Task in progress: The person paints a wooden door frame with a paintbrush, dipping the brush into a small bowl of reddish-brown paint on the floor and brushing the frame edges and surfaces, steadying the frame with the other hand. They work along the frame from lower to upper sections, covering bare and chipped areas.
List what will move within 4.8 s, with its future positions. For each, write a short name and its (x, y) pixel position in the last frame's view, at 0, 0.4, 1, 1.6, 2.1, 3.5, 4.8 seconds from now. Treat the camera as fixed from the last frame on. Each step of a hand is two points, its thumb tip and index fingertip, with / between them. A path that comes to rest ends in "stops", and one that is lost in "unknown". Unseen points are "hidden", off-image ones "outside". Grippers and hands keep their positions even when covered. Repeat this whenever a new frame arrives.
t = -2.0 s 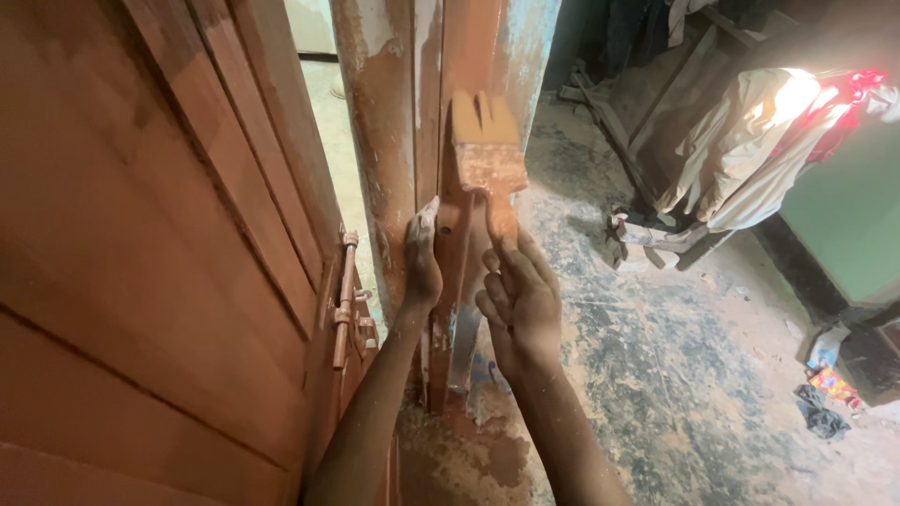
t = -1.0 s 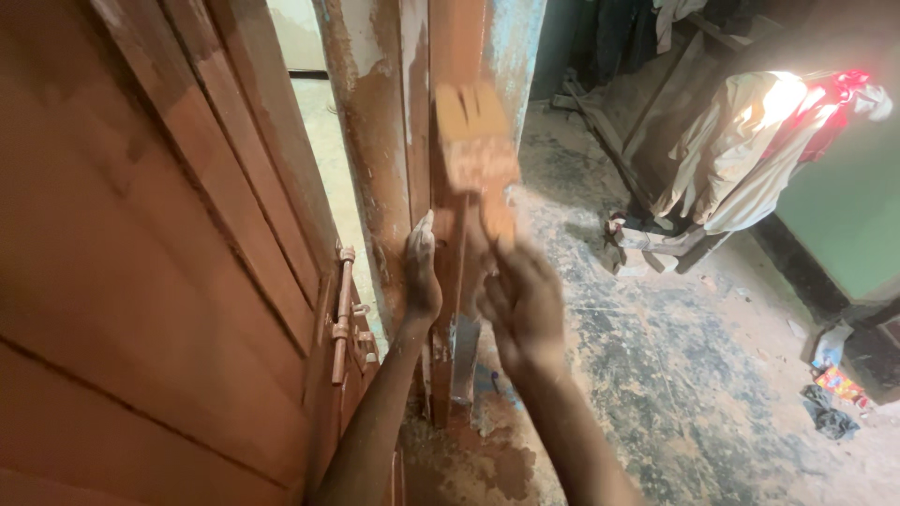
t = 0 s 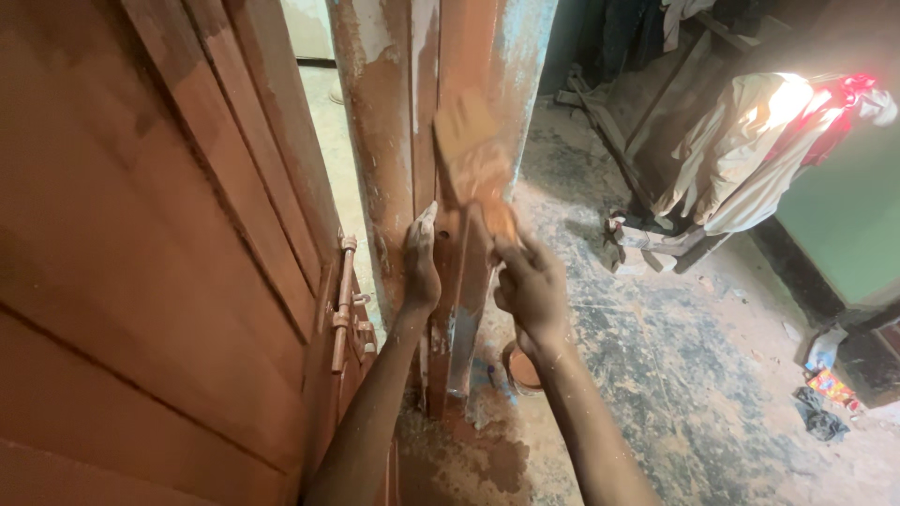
wooden-handled paintbrush: (481, 176) (498, 203) (481, 239) (505, 172) (455, 336) (487, 168) (464, 345)
right hand: (506, 244)/(498, 226) (533, 252)/(533, 230) (494, 303)/(501, 273) (540, 252)/(535, 218) (464, 370)/(464, 341) (494, 248)/(492, 247) (467, 383)/(468, 353)

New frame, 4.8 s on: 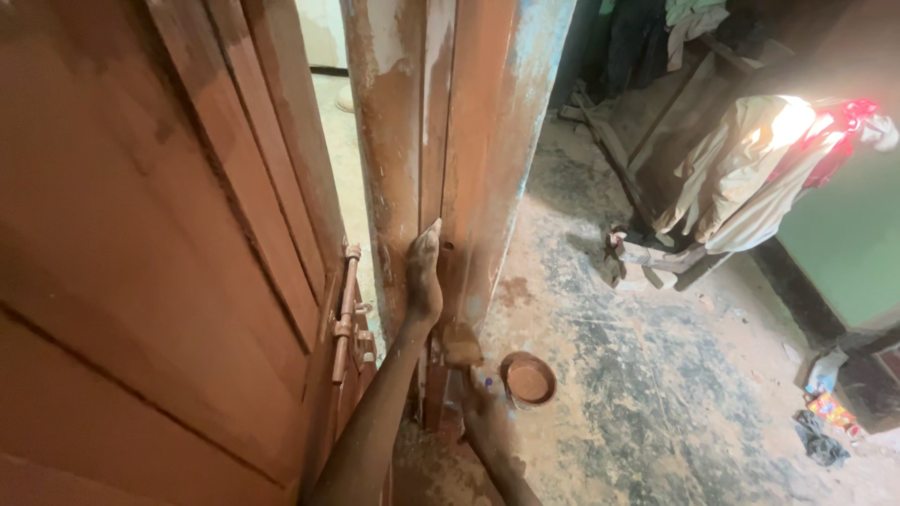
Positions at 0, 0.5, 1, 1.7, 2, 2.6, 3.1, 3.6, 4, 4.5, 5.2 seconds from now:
wooden-handled paintbrush: (464, 357) (492, 184) (470, 336) (462, 331) (480, 266) (466, 358) (516, 165) (464, 357) (491, 210) (457, 370) (473, 325)
right hand: (466, 396)/(468, 366) (496, 261)/(502, 237) (472, 368)/(476, 348) (468, 363)/(466, 349) (482, 315)/(479, 300) (469, 378)/(466, 379) (529, 248)/(530, 215) (470, 392)/(470, 371) (503, 281)/(510, 249) (466, 396)/(465, 387) (482, 362)/(481, 344)

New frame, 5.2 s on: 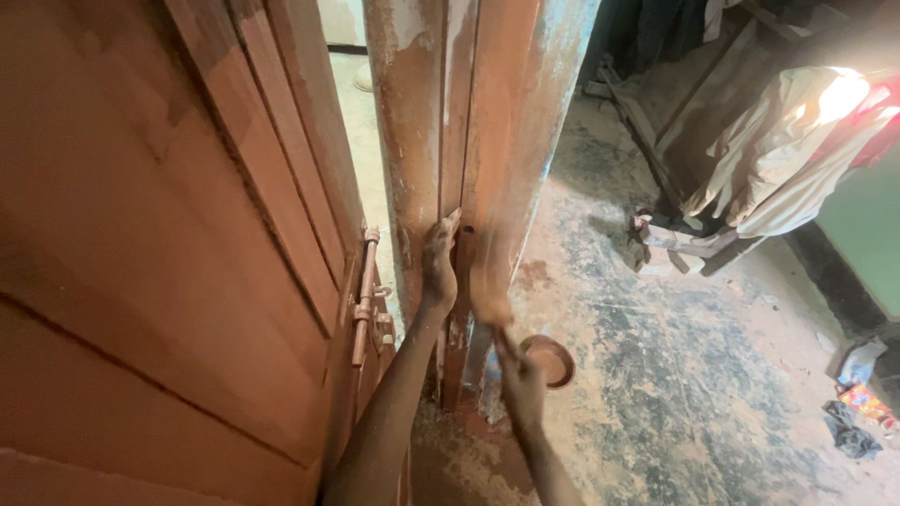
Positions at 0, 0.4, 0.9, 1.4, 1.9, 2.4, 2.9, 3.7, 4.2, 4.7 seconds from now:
wooden-handled paintbrush: (492, 309) (506, 202) (495, 274) (514, 168) (471, 190) (551, 180) (460, 113) (455, 39) (450, 258) outside
right hand: (501, 346)/(500, 328) (524, 266)/(526, 237) (505, 324)/(500, 302) (528, 239)/(521, 242) (498, 262)/(492, 222) (595, 237)/(576, 231) (446, 188)/(471, 140) (425, 122)/(464, 93) (418, 269)/(414, 281) (394, 13)/(364, 54)

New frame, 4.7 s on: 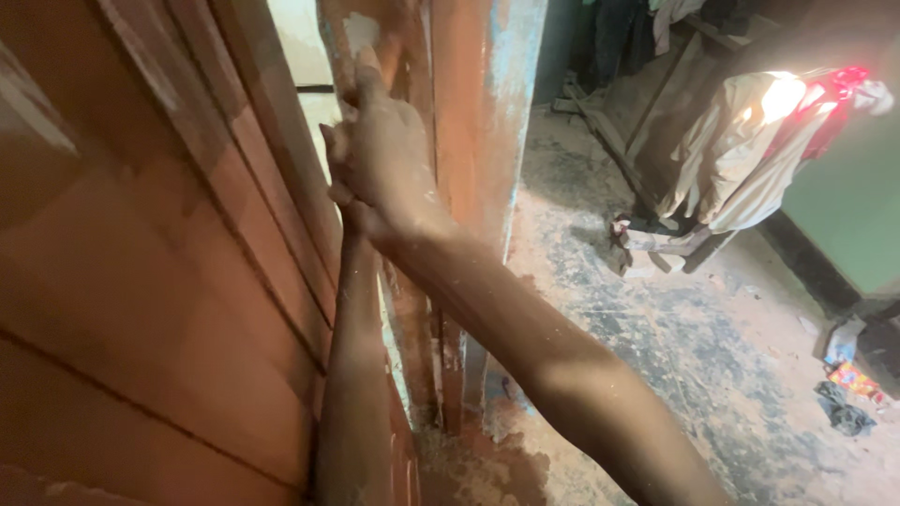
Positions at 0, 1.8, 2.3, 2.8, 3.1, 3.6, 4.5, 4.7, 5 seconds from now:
wooden-handled paintbrush: (394, 42) hidden (418, 159) (431, 122) (448, 197) (465, 274) (474, 334) (477, 312) (481, 201)
left hand: (361, 156)/(369, 154) (318, 145)/(350, 114) (327, 161)/(352, 127) (346, 116)/(373, 76) (364, 139)/(390, 105) (405, 214)/(408, 185) (436, 279)/(425, 249) stops
right hand: (361, 80)/(337, 115) (294, 4)/outside (410, 184)/(401, 213) (446, 161)/(436, 191) (460, 38)/(449, 81) (476, 328)/(472, 333) (480, 370)/(489, 364) (482, 353)/(487, 344) (492, 283)/(498, 264)

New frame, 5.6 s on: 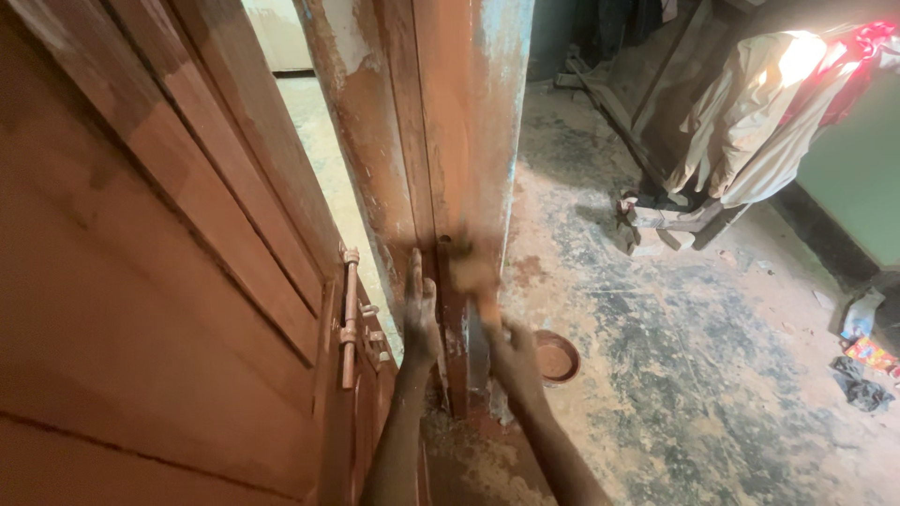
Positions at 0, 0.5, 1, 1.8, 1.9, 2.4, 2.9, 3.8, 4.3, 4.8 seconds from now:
wooden-handled paintbrush: (475, 277) (474, 253) (462, 239) (470, 307) (471, 256) (473, 287) (461, 237) (462, 245) (464, 304) (472, 302)
right hand: (488, 319)/(488, 313) (491, 304)/(483, 308) (479, 296)/(468, 299) (487, 349)/(481, 346) (490, 314)/(481, 310) (489, 337)/(482, 343) (479, 314)/(466, 316) (477, 324)/(472, 329) (474, 349)/(466, 355) (481, 352)/(471, 363)

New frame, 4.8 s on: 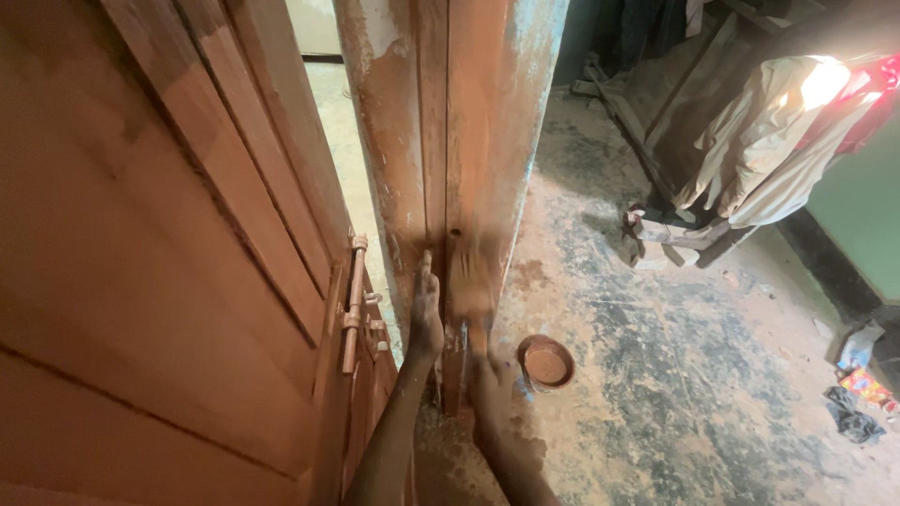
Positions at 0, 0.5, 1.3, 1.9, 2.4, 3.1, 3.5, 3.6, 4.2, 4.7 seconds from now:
wooden-handled paintbrush: (474, 299) (497, 211) (509, 202) (503, 220) (500, 299) (492, 265) (481, 311) (486, 268) (471, 287) (470, 317)
left hand: (429, 278)/(425, 252) (437, 277)/(431, 249) (434, 268)/(433, 239) (434, 271)/(427, 244) (440, 274)/(436, 243) (450, 270)/(442, 239) (439, 278)/(433, 247) (437, 279)/(432, 250) (437, 280)/(433, 253) (427, 273)/(423, 246)
right hand: (479, 350)/(468, 360) (518, 303)/(510, 305) (553, 246)/(553, 226) (521, 270)/(528, 252) (523, 345)/(523, 316) (507, 310)/(505, 274) (495, 349)/(489, 320) (502, 322)/(499, 290) (484, 344)/(489, 317) (478, 345)/(477, 332)

